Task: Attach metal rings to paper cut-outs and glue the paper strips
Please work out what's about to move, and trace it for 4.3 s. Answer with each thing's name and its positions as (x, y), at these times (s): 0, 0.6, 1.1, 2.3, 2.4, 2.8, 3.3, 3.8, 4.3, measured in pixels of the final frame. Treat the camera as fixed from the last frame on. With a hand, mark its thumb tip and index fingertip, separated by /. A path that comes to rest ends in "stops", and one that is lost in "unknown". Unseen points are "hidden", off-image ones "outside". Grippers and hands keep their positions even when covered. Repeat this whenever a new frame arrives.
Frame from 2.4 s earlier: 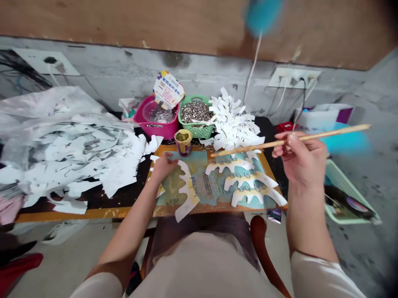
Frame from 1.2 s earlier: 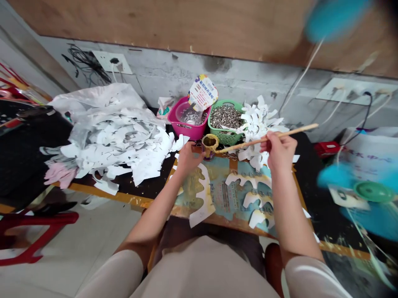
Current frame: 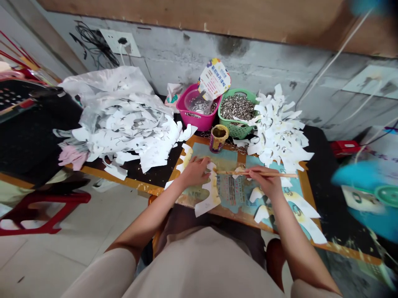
long wooden glue brush: (256, 174) (257, 169) (260, 166) (258, 179) (261, 182) (255, 187) (244, 186) (253, 186) (258, 189)
right hand: (248, 171)/(247, 171) (249, 167)/(248, 168) (251, 166)/(250, 166) (251, 177)/(247, 173) (253, 180)/(250, 176) (249, 185)/(245, 184) (241, 187)/(237, 185) (249, 185)/(245, 182) (256, 187)/(252, 186)

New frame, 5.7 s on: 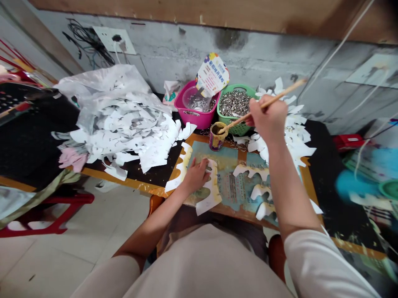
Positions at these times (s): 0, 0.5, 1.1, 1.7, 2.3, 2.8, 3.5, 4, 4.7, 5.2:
long wooden glue brush: (261, 108) (276, 164) (263, 177) (253, 170) (256, 177) (289, 148) (228, 112) (282, 132) (254, 167) (257, 169)
right hand: (249, 101)/(252, 116) (274, 152)/(279, 162) (257, 172)/(256, 175) (251, 169)/(250, 168) (253, 178)/(250, 176) (280, 145)/(280, 143) (223, 116)/(225, 121) (290, 120)/(293, 134) (251, 166)/(249, 168) (251, 165)/(249, 169)

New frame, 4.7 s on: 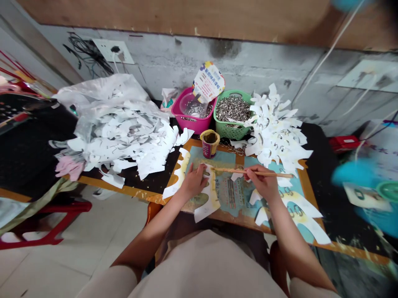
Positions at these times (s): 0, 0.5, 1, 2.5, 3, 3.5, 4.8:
long wooden glue brush: (251, 172) (254, 173) (256, 171) (390, 233) (368, 227) (341, 174) (285, 121)
white notched paper strip: (211, 193) (212, 193) (211, 192) (226, 188) (224, 174) (223, 173) (224, 181)
left hand: (205, 178)/(207, 169) (206, 178)/(208, 169) (206, 178)/(207, 168) (217, 160)/(216, 159) (225, 152)/(230, 148) (211, 198)/(210, 193) (230, 210)/(228, 208)
right hand: (249, 171)/(246, 172) (249, 170)/(247, 174) (253, 169)/(251, 173) outside outside/(392, 246) (344, 178)/(351, 170) (267, 118)/(272, 124)

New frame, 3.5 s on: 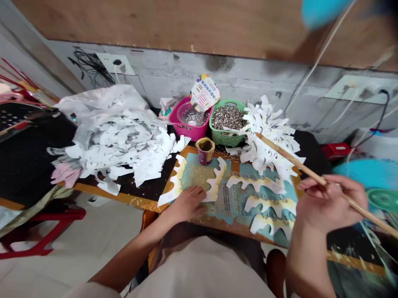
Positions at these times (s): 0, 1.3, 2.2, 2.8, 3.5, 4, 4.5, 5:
long wooden glue brush: (325, 183) (270, 133) (232, 150) (207, 136) (204, 158) (233, 193) (227, 172) (223, 157)
purple and yellow glue cup: (205, 151) (205, 151) (200, 145) (189, 139) (192, 143) (187, 147) (189, 151) (189, 149)
white notched paper strip: (216, 180) (214, 190) (215, 221) stops
left hand: (206, 206)/(205, 200) (225, 218)/(223, 216) (201, 151)/(188, 135) (192, 143)/(178, 129) (194, 147)/(185, 135) (191, 153)/(178, 139) (193, 156)/(180, 143) (193, 157)/(180, 143)
right hand: (327, 187)/(332, 180) (254, 131)/(260, 135) (212, 147)/(220, 156) (197, 133)/(206, 144) (198, 154)/(204, 163) (217, 180)/(219, 189) unknown

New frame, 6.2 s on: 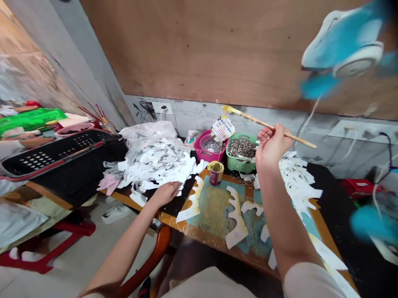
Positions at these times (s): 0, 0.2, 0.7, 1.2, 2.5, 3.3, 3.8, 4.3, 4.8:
long wooden glue brush: (269, 127) (269, 112) (277, 92) (279, 157) (259, 205) (247, 223) (234, 242) (230, 266) (231, 287)
white notched paper strip: hidden hidden (187, 164) (202, 184) (220, 207) (220, 209) (220, 211) (220, 214) (219, 215)
left hand: (176, 191)/(183, 185) (177, 194)/(184, 185) (182, 175)/(184, 168) (206, 197)/(211, 194) (218, 233)/(221, 229) (220, 237)/(221, 231) (216, 234)/(220, 226) (216, 234)/(218, 220) (215, 235)/(218, 221)
right hand: (281, 119)/(277, 130) (283, 103)/(277, 115) (293, 79)/(288, 95) (290, 150)/(291, 162) (264, 200)/(264, 210) (244, 218)/(244, 224) (232, 243)/(229, 239) (227, 269)/(221, 261) outside/(216, 281)

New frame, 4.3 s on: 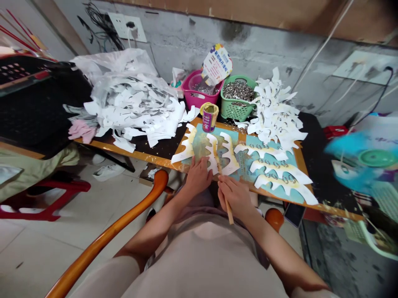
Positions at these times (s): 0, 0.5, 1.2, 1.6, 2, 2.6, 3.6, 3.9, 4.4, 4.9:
long wooden glue brush: (223, 187) (223, 199) (275, 216) (262, 149) (254, 145) (257, 149) (254, 148) (252, 147) (254, 150) (253, 152)
left hand: (210, 171)/(211, 159) (208, 171)/(211, 160) (208, 171)/(211, 161) (207, 172)/(208, 171) (207, 176)/(206, 175) (208, 150)/(212, 142) (209, 154)/(212, 142) (209, 152)/(212, 141) (208, 169)/(209, 164) (207, 170)/(209, 164)
right hand: (221, 189)/(215, 185) (218, 209)/(211, 197) (255, 204)/(250, 202) (274, 139)/(252, 146) (249, 142)/(253, 149) (245, 148)/(248, 151) (244, 148)/(249, 153) (244, 148)/(249, 153) (247, 149)/(251, 154) (243, 153)/(248, 157)

